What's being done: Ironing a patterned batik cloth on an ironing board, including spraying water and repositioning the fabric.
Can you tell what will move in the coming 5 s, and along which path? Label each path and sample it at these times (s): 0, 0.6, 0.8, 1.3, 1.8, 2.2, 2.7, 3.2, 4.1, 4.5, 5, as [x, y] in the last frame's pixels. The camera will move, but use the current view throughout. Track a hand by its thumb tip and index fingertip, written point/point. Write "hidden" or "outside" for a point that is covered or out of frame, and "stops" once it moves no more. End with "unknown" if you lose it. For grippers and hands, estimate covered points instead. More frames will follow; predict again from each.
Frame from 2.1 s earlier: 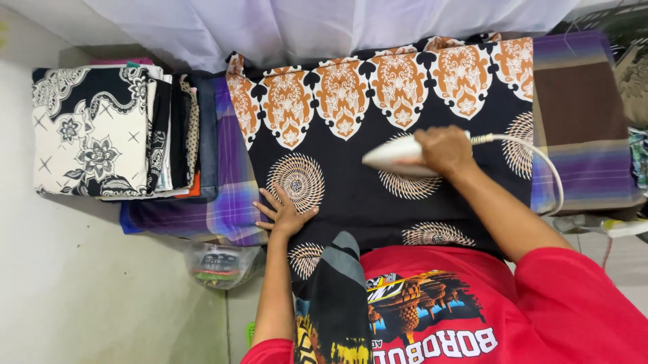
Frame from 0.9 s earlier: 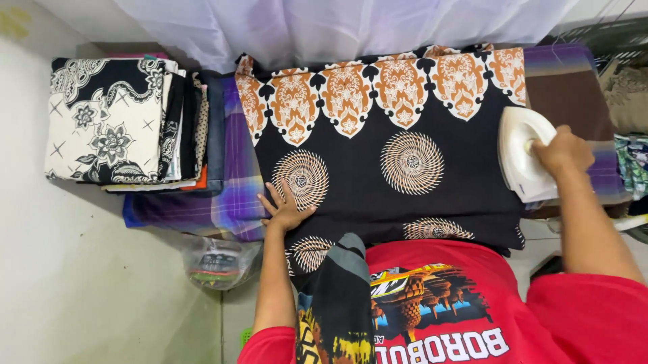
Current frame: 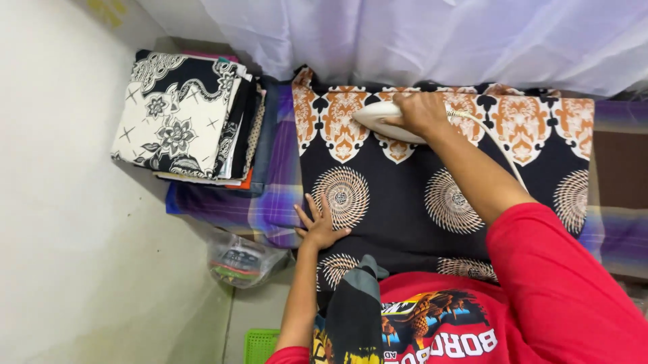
white electric iron: [397, 120] [392, 176] [396, 215] [392, 160] [404, 120] [391, 194] [354, 168] [338, 131] [351, 185] [376, 213] [337, 189]
left hand: [350, 232]/[322, 196] [348, 230]/[320, 193] [348, 233]/[318, 193] [347, 227]/[319, 193] [348, 227]/[321, 195] [347, 226]/[319, 192] [348, 222]/[319, 191] [350, 222]/[320, 190] [347, 218]/[301, 192] [314, 210]/[284, 199] [316, 213]/[285, 198]
right hand: [387, 121]/[399, 103] [386, 181]/[394, 164] [388, 226]/[393, 207] [393, 160]/[397, 143] [389, 115]/[414, 105] [385, 204]/[391, 185] [348, 172]/[356, 160] [325, 121]/[339, 111] [335, 188]/[341, 169] [367, 214]/[381, 202] [321, 185]/[331, 174]

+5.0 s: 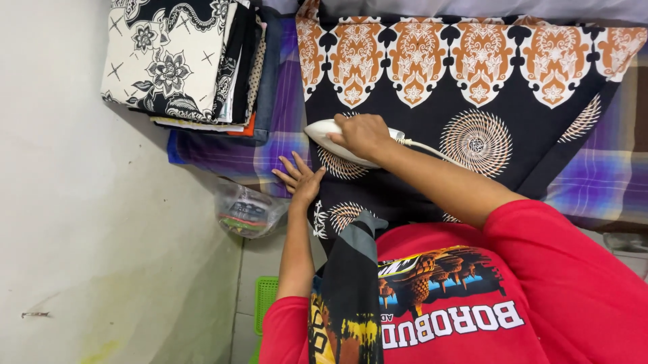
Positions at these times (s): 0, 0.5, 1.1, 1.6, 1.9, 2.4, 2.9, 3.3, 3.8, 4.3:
white electric iron: [348, 141] [369, 169] [357, 147] [499, 160] [490, 166] [456, 128] [545, 145] [437, 182] [530, 186] [438, 162]
left hand: [325, 169]/[292, 154] [327, 180]/[290, 154] [320, 170]/[294, 154] [315, 172]/[290, 156] [319, 172]/[293, 154] [359, 166]/[329, 143] [362, 179]/[330, 144] stops
right hand: [331, 136]/[342, 125] [356, 173]/[358, 157] [353, 144]/[349, 124] [504, 152]/[512, 129] [492, 155]/[498, 135] [454, 116]/[462, 98] [549, 127]/[567, 111] [437, 184]/[430, 161] [506, 173]/[510, 155] [428, 158]/[433, 143]

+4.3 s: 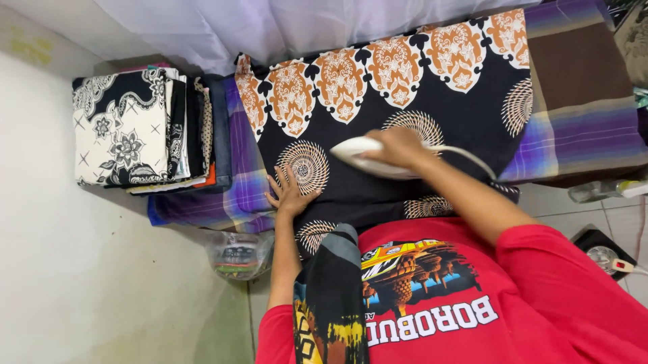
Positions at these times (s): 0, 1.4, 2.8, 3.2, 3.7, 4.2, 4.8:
white electric iron: [377, 157] [371, 147] [277, 149] [273, 130] [283, 143] [299, 152] [302, 105]
black and orange batik cloth: [385, 133] [385, 133] [385, 133] [385, 133] [392, 124] stops
left hand: [319, 191]/[287, 166] [320, 191]/[290, 168] [273, 138]/[268, 138] [268, 114]/[255, 117] [277, 125]/[263, 126] [299, 135]/[283, 138] [304, 90]/[289, 87]
right hand: [365, 155]/[368, 141] [375, 148]/[375, 121] [524, 199]/[515, 192] [455, 141]/[462, 125] [507, 142]/[501, 123] [498, 132]/[500, 121] [498, 135]/[500, 124]

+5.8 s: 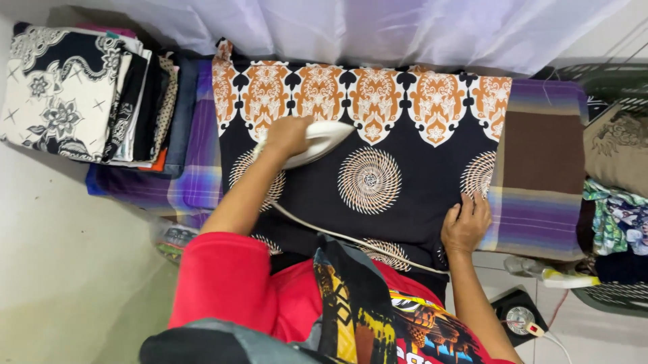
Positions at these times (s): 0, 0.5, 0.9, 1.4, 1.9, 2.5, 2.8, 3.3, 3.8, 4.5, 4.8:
white electric iron: [307, 142] [392, 124] [371, 135] [315, 163] [404, 173] [312, 178] [397, 173] [352, 176] [244, 187] [239, 168] [232, 157]
left hand: [313, 139]/[313, 123] [400, 121]/[400, 106] [377, 134]/[379, 121] [318, 162]/[321, 148] [402, 172]/[413, 162] [311, 177]/[315, 166] [400, 177]/[404, 166] [349, 174]/[356, 165] [247, 175]/[231, 178] [231, 151]/[221, 156] [223, 136]/[214, 144]
right hand: [456, 205]/[461, 195] [455, 205]/[461, 195] [456, 206]/[462, 196] [458, 207]/[463, 197] [463, 214]/[465, 197] [464, 212]/[463, 197] [463, 213]/[468, 194] stops

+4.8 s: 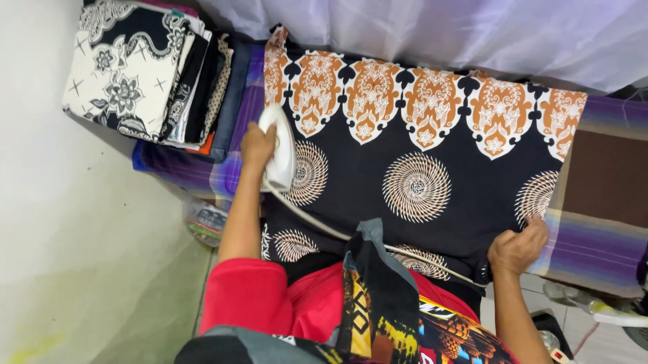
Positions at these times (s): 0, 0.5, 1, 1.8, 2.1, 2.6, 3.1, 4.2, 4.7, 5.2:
white electric iron: [276, 148] [276, 147] [280, 155] [310, 143] [318, 128] [346, 151] [371, 188] [469, 149] [499, 179] [500, 192]
left hand: [271, 125]/[260, 132] [273, 128]/[259, 132] [276, 135]/[266, 140] [310, 121]/[300, 124] [320, 110]/[305, 106] [354, 132]/[342, 128] [389, 178]/[370, 170] [501, 136]/[476, 129] [547, 171]/[510, 157] [543, 189]/[514, 170]
right hand: [515, 237]/[528, 216] [517, 239]/[529, 221] [519, 238]/[531, 220] [518, 244]/[529, 228] [516, 244]/[525, 230] stops

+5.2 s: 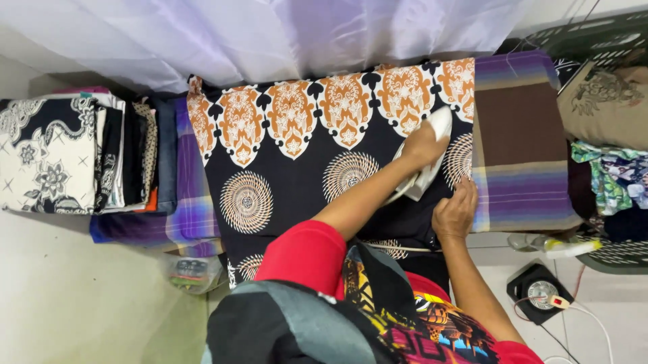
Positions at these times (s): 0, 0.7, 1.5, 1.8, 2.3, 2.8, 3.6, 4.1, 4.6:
white electric iron: [425, 154] [283, 184] [363, 165] [318, 166] [340, 154] stops
left hand: [452, 139]/[428, 130] [284, 185]/[288, 174] [360, 162]/[372, 151] [313, 166]/[322, 154] [340, 154]/[344, 142] [247, 182]/[239, 176] [281, 195]/[252, 179] [286, 194]/[253, 178] [280, 194]/[249, 178]
right hand: [453, 199]/[455, 184] [452, 201]/[454, 187] [452, 199]/[453, 184] [452, 202]/[453, 187] [452, 201]/[453, 186] [450, 197]/[451, 182] [431, 187]/[453, 171] [433, 189]/[453, 173] [437, 188]/[456, 174]

